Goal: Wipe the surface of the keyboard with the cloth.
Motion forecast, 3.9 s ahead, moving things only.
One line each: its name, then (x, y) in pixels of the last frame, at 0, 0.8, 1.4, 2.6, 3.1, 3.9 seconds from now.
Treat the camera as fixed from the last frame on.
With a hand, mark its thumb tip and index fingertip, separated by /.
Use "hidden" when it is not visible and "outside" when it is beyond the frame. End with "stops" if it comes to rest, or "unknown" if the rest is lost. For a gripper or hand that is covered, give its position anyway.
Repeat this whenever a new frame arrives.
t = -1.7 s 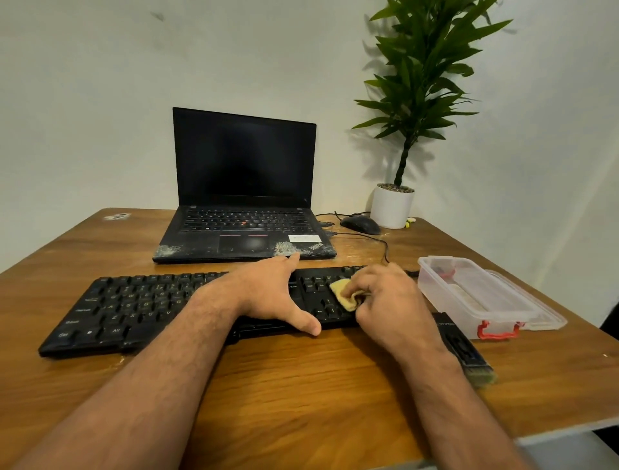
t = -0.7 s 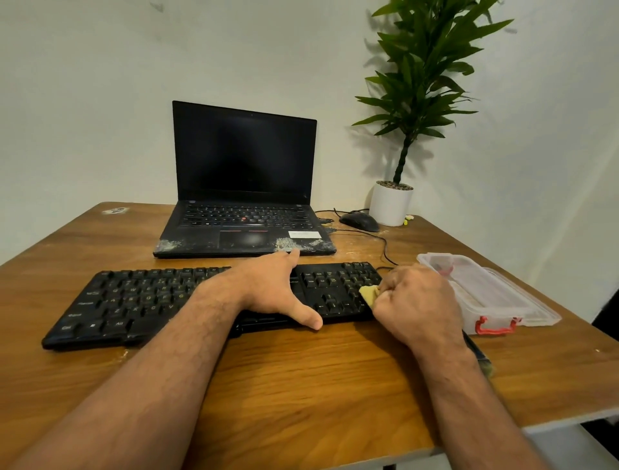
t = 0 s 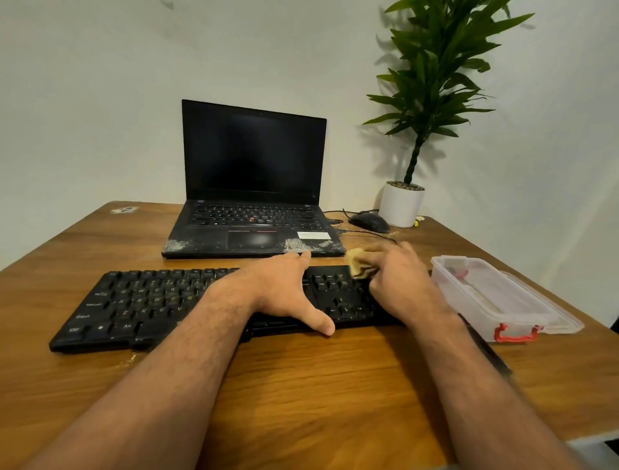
black computer keyboard: (238, 303) (246, 299) (248, 296) (251, 264) (251, 265) (259, 261)
yellow cloth: (359, 263) (390, 321) hidden (453, 341) stops
left hand: (332, 332)/(313, 252) (338, 320)/(316, 247) (219, 309)/(179, 246) (170, 252)/(102, 216) (198, 296)/(119, 228) (195, 291)/(117, 229)
right hand: (373, 276)/(352, 253) (396, 335)/(382, 312) (376, 298)/(369, 270) (346, 251)/(355, 222) (311, 269)/(342, 233) (318, 284)/(347, 241)

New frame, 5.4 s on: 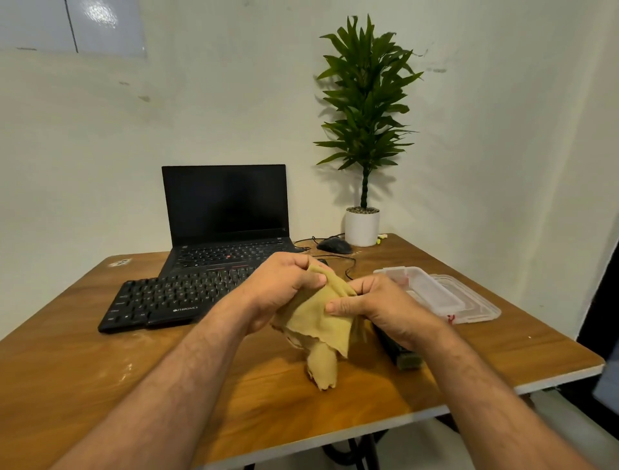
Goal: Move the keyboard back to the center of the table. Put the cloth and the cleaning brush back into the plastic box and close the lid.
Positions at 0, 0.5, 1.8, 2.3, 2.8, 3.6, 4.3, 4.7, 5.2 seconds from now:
yellow cloth: (318, 319) (323, 341) (404, 284) (401, 295) (410, 290) hidden hidden hidden hidden
black cleaning brush: (398, 349) (398, 349) (398, 349) (398, 349) (384, 324) (410, 291) stops
clear plastic box with red latches: (422, 294) (422, 294) (420, 307) (415, 300) (419, 293) (415, 298) (422, 296) stops
clear plastic lid: (466, 298) (466, 298) (466, 298) (466, 298) (466, 298) (461, 293) (457, 288) (451, 240) (421, 278)
left hand: (322, 280)/(334, 280) (319, 290)/(316, 278) (386, 281)/(394, 271) (385, 284)/(394, 275) (357, 280)/(369, 271) (401, 295)/(394, 272) (421, 314)/(398, 279) (421, 316)/(397, 280) (426, 317)/(387, 266)
right hand: (326, 310)/(324, 308) (333, 316)/(320, 317) (412, 277)/(410, 272) (402, 285)/(398, 283) (379, 329)/(391, 313) (404, 285)/(412, 277) (450, 312)/(453, 308) (479, 252)/(476, 257) (452, 274)/(458, 281)

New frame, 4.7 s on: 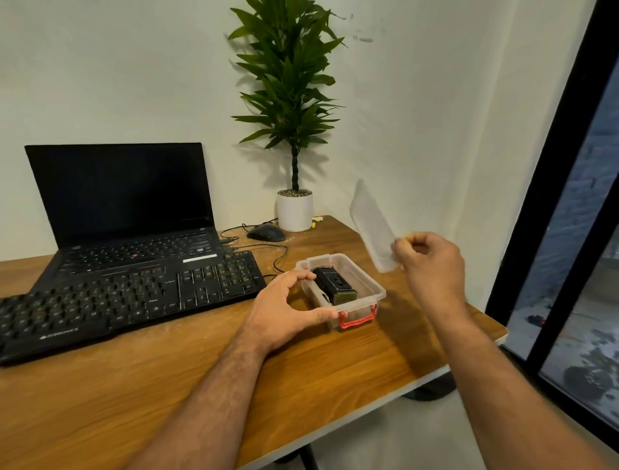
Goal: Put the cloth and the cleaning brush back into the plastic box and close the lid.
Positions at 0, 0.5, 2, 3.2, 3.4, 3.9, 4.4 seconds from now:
clear plastic lid: (373, 227) (345, 269) (340, 280) stops
left hand: (339, 314)/(319, 273) (344, 316)/(310, 258) (308, 266)/(311, 274) (332, 269)/(322, 275) (332, 269)/(322, 276) (331, 271)/(321, 275) (326, 261)/(314, 274)
right hand: (399, 239)/(396, 243) (374, 262)/(380, 269) (357, 275)/(358, 277) (359, 274)/(361, 293) (360, 281)/(362, 294) (351, 314)/(347, 294) (345, 306)/(348, 300)

